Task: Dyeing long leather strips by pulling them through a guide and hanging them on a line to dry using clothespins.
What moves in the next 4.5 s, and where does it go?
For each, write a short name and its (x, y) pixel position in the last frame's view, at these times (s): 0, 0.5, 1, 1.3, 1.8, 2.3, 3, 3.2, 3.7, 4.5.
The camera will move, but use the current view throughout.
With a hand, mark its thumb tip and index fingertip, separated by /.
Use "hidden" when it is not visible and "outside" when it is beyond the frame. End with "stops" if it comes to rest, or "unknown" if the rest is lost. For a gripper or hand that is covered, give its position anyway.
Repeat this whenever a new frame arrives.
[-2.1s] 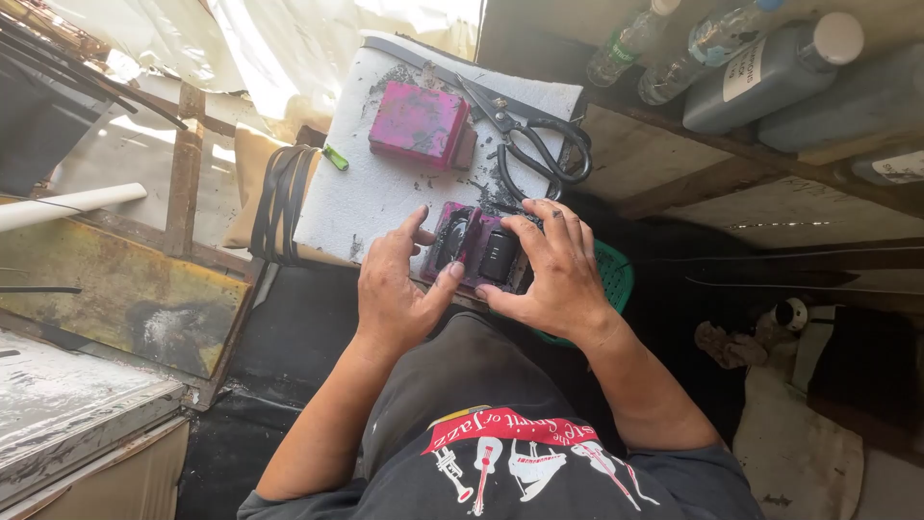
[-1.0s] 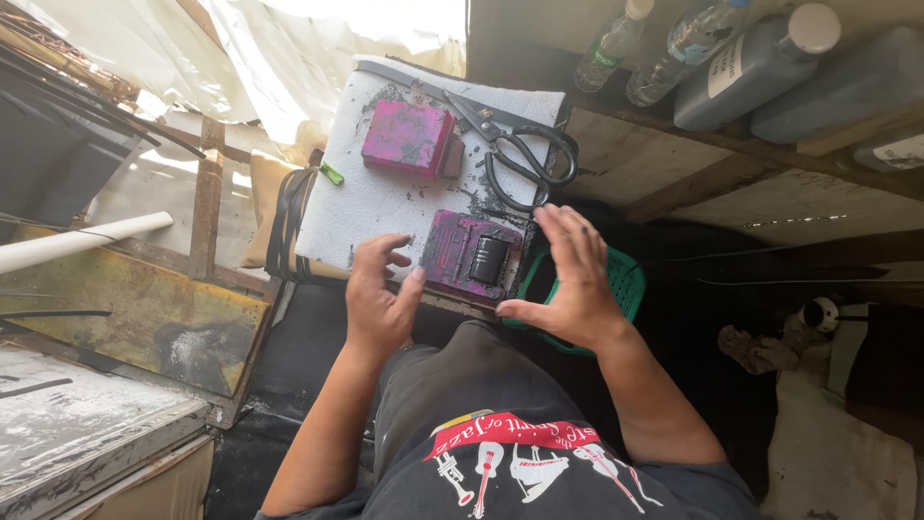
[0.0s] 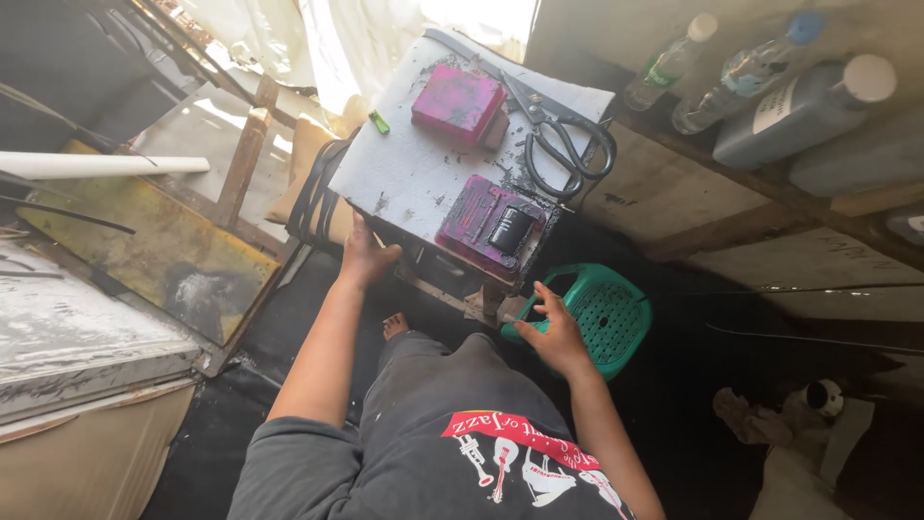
black leather strip: hidden hidden hidden hidden hidden hidden (321, 175) (323, 175) (323, 178) (318, 272)
left hand: (393, 252)/(364, 200) (382, 242)/(377, 223) (356, 273)/(351, 280) (340, 251)/(337, 248) (348, 222)/(336, 213) (323, 203)/(321, 203) (315, 209)/(314, 206) (318, 208)/(314, 206) (316, 206)/(317, 208) (312, 279)/(331, 276)
right hand: (516, 327)/(536, 285) (497, 326)/(527, 286) (559, 380)/(565, 386) (562, 426)/(568, 426) (503, 432)/(514, 437) (475, 427)/(486, 435) (483, 406)/(494, 412) (484, 406)/(495, 413) (480, 419)/(490, 425) (361, 333)/(371, 345)

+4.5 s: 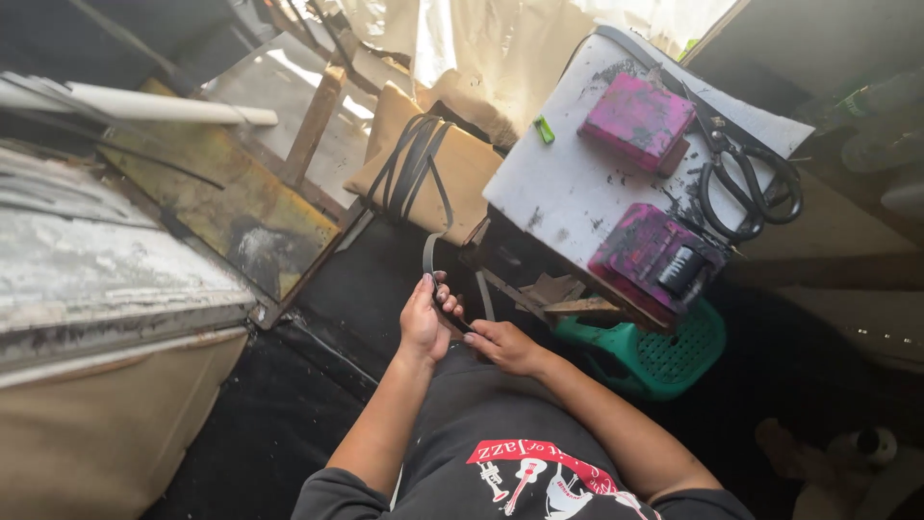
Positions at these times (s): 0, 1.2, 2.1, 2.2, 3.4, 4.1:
black leather strip: (430, 267) (528, 383) (542, 397) (544, 397) (771, 486) (749, 476)
left hand: (425, 274)/(443, 274) (372, 311)/(390, 292) (269, 345)/(301, 341) (250, 353)/(275, 344) (671, 451)/(679, 438) (628, 439)/(630, 443)
right hand: (467, 336)/(474, 349) (685, 476)/(687, 485) (728, 454)/(727, 454) (728, 459)/(729, 459) outside/(877, 519) outside/(873, 517)

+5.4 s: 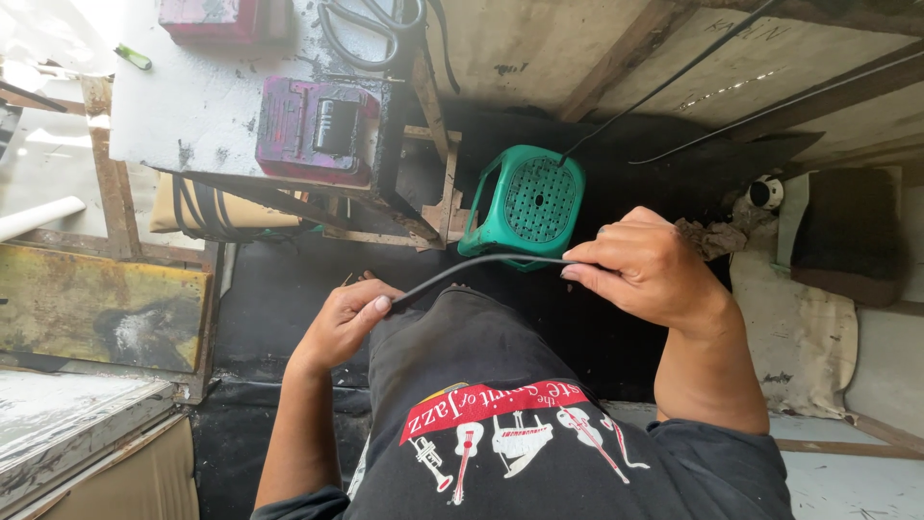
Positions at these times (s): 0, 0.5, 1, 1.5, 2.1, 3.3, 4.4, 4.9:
black leather strip: (476, 261) (500, 283) (406, 317) (339, 310) (339, 286) (189, 310) (216, 329) (79, 314)
large black scissors: (364, 29) (364, 29) (364, 29) (364, 29) (364, 29) (506, 35) (326, 297) (235, 297)
left hand: (389, 298)/(407, 304) (486, 292)/(500, 263) (420, 345)/(419, 329) (280, 304)/(283, 302) (263, 300)/(264, 290) (212, 323)/(150, 308) (187, 340)/(160, 320) (108, 332)/(30, 290)
right hand: (569, 261)/(564, 262) (517, 282)/(507, 270) (490, 296)/(476, 281) (420, 331)/(431, 353) (412, 264)/(401, 255) (511, 79)/(518, 50) (343, 325)/(372, 323) (262, 329)/(283, 314)

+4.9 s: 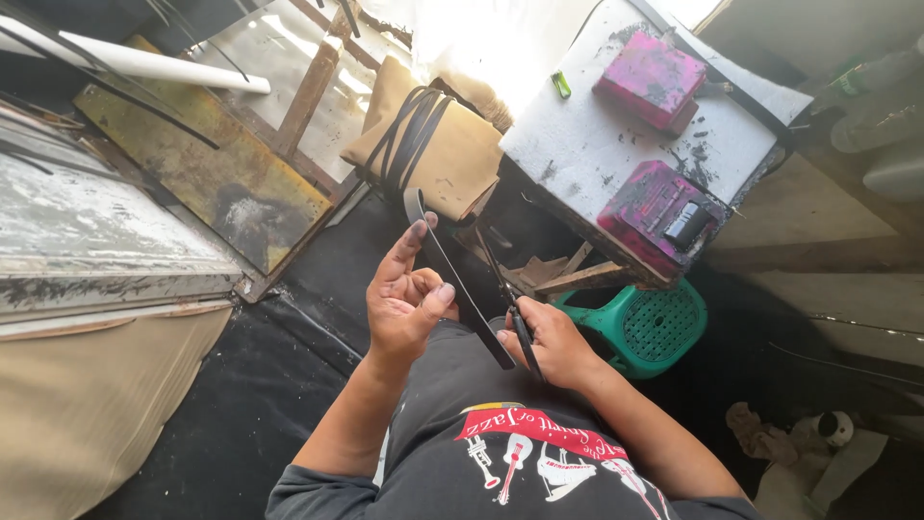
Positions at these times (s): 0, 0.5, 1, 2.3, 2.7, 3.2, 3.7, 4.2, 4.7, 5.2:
black leather strip: (440, 263) (435, 233) (444, 205) (456, 199) (471, 200) (477, 202) (471, 203) (468, 208) stops
large black scissors: (511, 303) (489, 290) (489, 286) (488, 281) (498, 282) stops
left hand: (451, 289)/(419, 225) (436, 259)/(420, 188) (449, 230)/(434, 158) (460, 231)/(446, 158) (476, 241)/(467, 167) (480, 239)/(472, 173) (470, 232)/(459, 173) (470, 239)/(460, 181) (460, 227)/(454, 178) (456, 222)/(455, 184)
right hand: (498, 334)/(512, 329) (472, 313)/(486, 309) (467, 317)/(486, 320) (468, 303)/(483, 324) (475, 300)/(488, 318) (479, 298)/(494, 322) (476, 307)/(493, 317) (475, 296)/(491, 322) (471, 303)/(490, 314) (471, 288)/(491, 317)

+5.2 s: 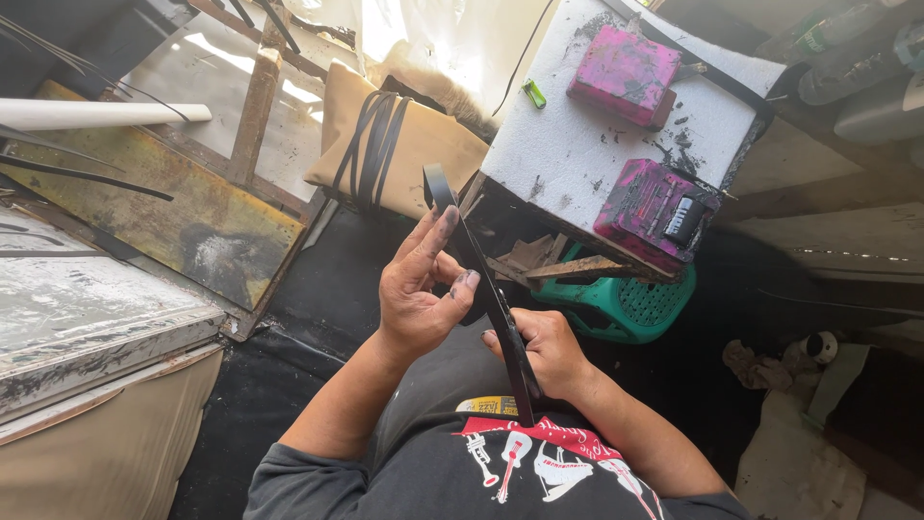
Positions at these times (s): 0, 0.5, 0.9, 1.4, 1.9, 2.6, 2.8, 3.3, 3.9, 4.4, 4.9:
black leather strip: (465, 253) (463, 247) (462, 251) (464, 272) (466, 272) (470, 279) (476, 283) (475, 290) (470, 296) stops
large black scissors: (510, 321) (504, 314) (504, 314) (498, 314) (500, 313) (497, 313) (503, 310) (500, 310) (495, 309) stops
left hand: (456, 266)/(447, 227) (460, 263)/(444, 215) (461, 268)/(440, 210) (448, 251)/(430, 202) (461, 271)/(438, 207) (454, 256)/(431, 197) (465, 268)/(445, 209) (443, 247)/(441, 212) (453, 263)/(432, 201) (460, 275)/(442, 215) (438, 251)/(431, 210)
right hand: (483, 328)/(508, 353) (484, 334)/(502, 340) (479, 322)/(497, 341) (476, 327)/(492, 336) (474, 318)/(492, 340) (474, 327)/(493, 333) (475, 320)/(498, 335) (475, 320)/(502, 344) (471, 321)/(495, 338) (466, 318)/(489, 335) (470, 326)/(491, 340)

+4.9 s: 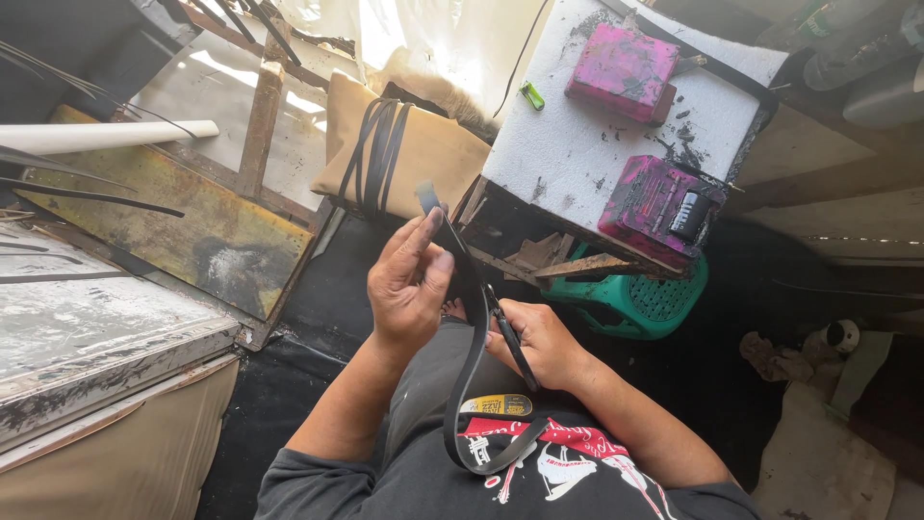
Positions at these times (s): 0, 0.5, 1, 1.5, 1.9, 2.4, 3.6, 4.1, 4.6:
black leather strip: (475, 306) (482, 312) (487, 319) (485, 328) (491, 337) (490, 343) (390, 290) (391, 301) (400, 237)
large black scissors: (498, 315) (502, 313) (505, 312) (504, 318) (504, 317) (503, 315) (731, 88) (719, 102) (719, 102)
left hand: (441, 257)/(433, 217) (461, 268)/(439, 213) (471, 278)/(451, 225) (458, 264)/(439, 216) (460, 272)/(440, 219) (468, 280)/(449, 229) (440, 257)/(446, 244) (453, 266)/(459, 257) (371, 222)/(391, 212)
right hand: (477, 331)/(499, 343) (482, 326)/(501, 342) (476, 321)/(501, 343) (479, 333)/(499, 342) (477, 329)/(502, 348) (477, 318)/(496, 342) (724, 119)/(746, 114) (538, 295)/(524, 286) (505, 321)/(509, 331)

